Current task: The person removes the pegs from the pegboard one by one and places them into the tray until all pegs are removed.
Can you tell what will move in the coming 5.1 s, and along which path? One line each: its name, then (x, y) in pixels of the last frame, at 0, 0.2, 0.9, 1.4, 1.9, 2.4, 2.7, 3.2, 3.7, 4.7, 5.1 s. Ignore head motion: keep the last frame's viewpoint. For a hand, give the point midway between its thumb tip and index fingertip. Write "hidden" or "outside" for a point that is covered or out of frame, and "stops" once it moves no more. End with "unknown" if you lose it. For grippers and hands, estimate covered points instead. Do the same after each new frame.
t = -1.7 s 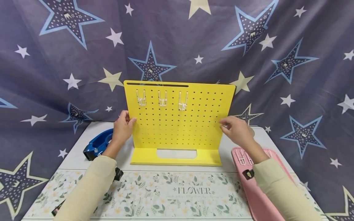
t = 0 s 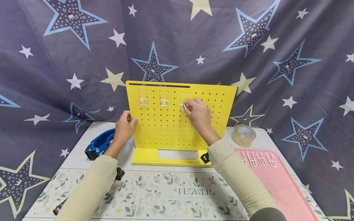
white pegboard hook: (184, 103) (183, 103) (184, 105) (200, 113) (221, 126) (236, 146) (243, 160) (247, 174) stops
right hand: (180, 105) (180, 105) (181, 107) (197, 115) (217, 128) (234, 146) (241, 160) (243, 173) (244, 177) (250, 167) (245, 146)

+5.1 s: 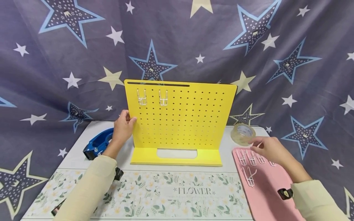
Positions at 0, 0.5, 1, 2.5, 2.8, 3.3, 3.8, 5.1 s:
white pegboard hook: (164, 99) (164, 99) (164, 99) (163, 99) (163, 99) (162, 99) (171, 106) (229, 131)
right hand: (245, 145) (223, 130) (198, 114) (161, 99) (161, 99) (160, 99) (169, 106) (227, 131)

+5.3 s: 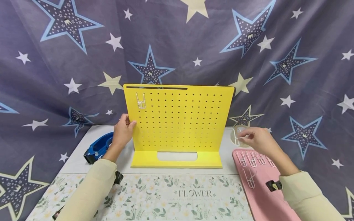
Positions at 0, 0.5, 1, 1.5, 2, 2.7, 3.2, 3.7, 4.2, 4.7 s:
white pegboard hook: (237, 138) (258, 156) (264, 172) (260, 177) stops
right hand: (235, 138) (254, 154) (258, 171) (256, 177) (256, 176) (251, 149) (222, 134) (187, 116) (155, 106) (139, 102)

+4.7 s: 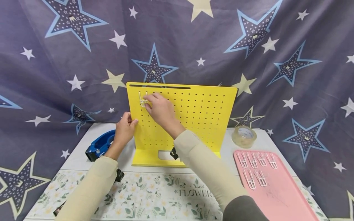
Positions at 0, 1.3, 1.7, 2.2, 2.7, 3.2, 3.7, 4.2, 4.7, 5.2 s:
white pegboard hook: (143, 101) (142, 100) (142, 99) (157, 106) (177, 115) (201, 123) (222, 130) (253, 140) (273, 159) (272, 174)
right hand: (142, 101) (139, 99) (140, 100) (154, 106) (175, 116) (200, 124) (221, 130) (251, 140) (269, 157) (269, 172)

